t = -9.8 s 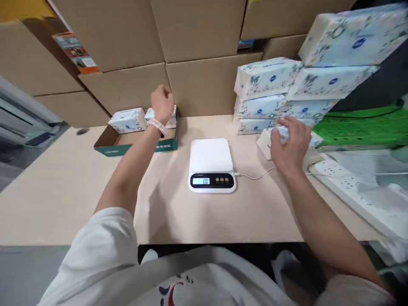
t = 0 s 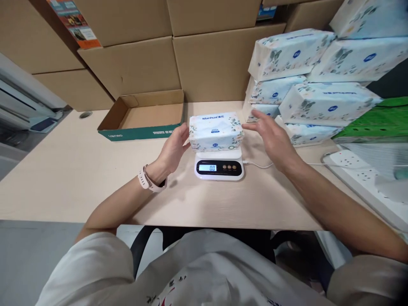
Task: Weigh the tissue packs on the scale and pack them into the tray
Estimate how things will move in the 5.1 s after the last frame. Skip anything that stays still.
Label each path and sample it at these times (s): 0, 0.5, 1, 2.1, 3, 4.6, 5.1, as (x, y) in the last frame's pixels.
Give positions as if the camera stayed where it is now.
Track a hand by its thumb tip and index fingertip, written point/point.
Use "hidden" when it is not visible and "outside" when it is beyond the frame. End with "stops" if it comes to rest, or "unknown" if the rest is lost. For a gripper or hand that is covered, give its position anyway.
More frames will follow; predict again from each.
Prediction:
white floral tissue pack: (215, 132) (217, 131) (217, 131) (217, 131) (218, 125) (353, 73) (353, 73)
left hand: (188, 125)/(195, 129) (174, 138)/(180, 138) (177, 140)/(181, 139) (176, 138)/(183, 134) (196, 119)/(207, 117) unknown
right hand: (256, 121)/(247, 113) (268, 142)/(264, 120) (267, 144)/(260, 124) (259, 142)/(252, 124) (250, 108)/(243, 99) (274, 69)/(293, 51) (272, 68)/(297, 43)

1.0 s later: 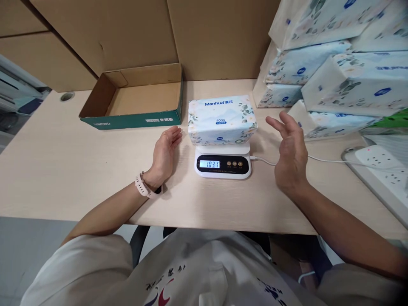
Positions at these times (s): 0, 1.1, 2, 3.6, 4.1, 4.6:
white floral tissue pack: (222, 120) (222, 120) (222, 112) outside stops
white floral tissue pack: (325, 17) (325, 17) (325, 17) (328, 1) (326, 4) outside
left hand: (172, 130)/(178, 128) (172, 128)/(180, 123) (195, 106)/(209, 101) unknown
right hand: (286, 140)/(278, 112) (275, 137)/(266, 111) (272, 91)/(258, 77) (308, 28)/outside (304, 27)/outside (322, 18)/outside

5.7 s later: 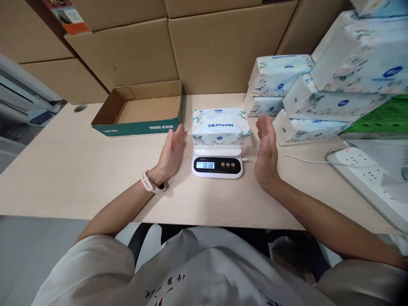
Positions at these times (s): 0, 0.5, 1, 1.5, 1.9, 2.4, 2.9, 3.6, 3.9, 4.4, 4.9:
white floral tissue pack: (221, 127) (221, 127) (221, 127) (221, 127) (221, 127) (221, 127) (207, 120) (147, 102) (146, 101) (122, 99) (122, 99)
white floral tissue pack: (280, 75) (280, 75) (280, 75) (280, 75) (280, 75) (280, 75) (280, 75) (280, 75) (280, 75) (280, 75) (286, 69)
left hand: (170, 126)/(183, 122) (172, 128)/(188, 130) (174, 129)/(191, 129) (179, 133)/(198, 124) (178, 133)/(198, 123) (177, 133)/(193, 123) (190, 120)/(183, 94) (155, 117)/(152, 89) (160, 109)/(160, 91) (182, 68)/(163, 53) (274, 98)/(289, 46)
right hand: (262, 141)/(263, 114) (261, 147)/(264, 117) (261, 146)/(265, 119) (252, 146)/(259, 116) (254, 143)/(263, 114) (255, 139)/(267, 112) (225, 130)/(237, 100) (159, 126)/(162, 119) (160, 126)/(165, 125) (153, 129)/(155, 126) (196, 152)/(191, 143)

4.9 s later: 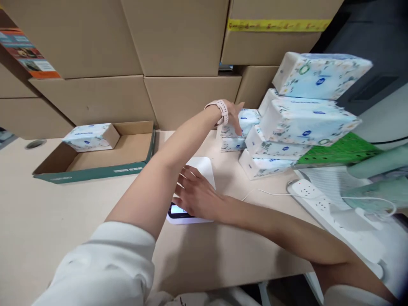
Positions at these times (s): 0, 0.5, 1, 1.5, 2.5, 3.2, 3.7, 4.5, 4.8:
white floral tissue pack: (243, 122) (187, 136) (200, 168) (194, 167) stops
left hand: (238, 141)/(243, 103) (186, 156)/(187, 116) (195, 187)/(195, 144) (152, 176)/(171, 165) (147, 179)/(164, 166) (145, 181)/(166, 169) (146, 179)/(164, 166) (135, 181)/(138, 196) (137, 180)/(132, 209)
right hand: (171, 197)/(166, 185) (226, 177)/(222, 165) (221, 182)/(219, 163) (220, 187)/(215, 164) (241, 179)/(227, 158) (240, 181)/(224, 159) (239, 181)/(225, 158) (256, 175)/(248, 155) (270, 180)/(262, 160)

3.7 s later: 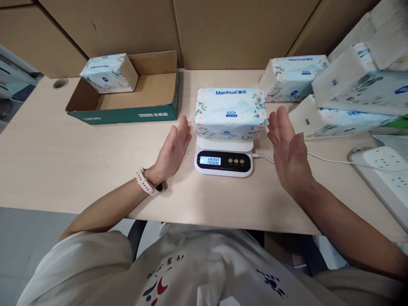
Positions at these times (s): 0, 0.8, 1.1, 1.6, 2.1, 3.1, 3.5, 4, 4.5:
white floral tissue pack: (230, 112) (230, 112) (230, 112) (230, 112) (230, 112) (124, 38) (131, 83) (138, 83) (149, 70)
left hand: (173, 122)/(191, 112) (162, 120)/(165, 141) (165, 119)/(160, 153) (170, 118)/(159, 153) (166, 121)/(183, 108) (127, 60)/(78, 5) (126, 81)/(103, 56) (129, 84)/(98, 58) (119, 71)/(94, 55)
right hand: (301, 131)/(277, 103) (335, 124)/(324, 95) (366, 130)/(354, 101) (366, 132)/(359, 103) (299, 125)/(282, 106) (139, 59)/(147, 17) (146, 94)/(133, 75) (142, 104)/(132, 66) (157, 90)/(143, 62)

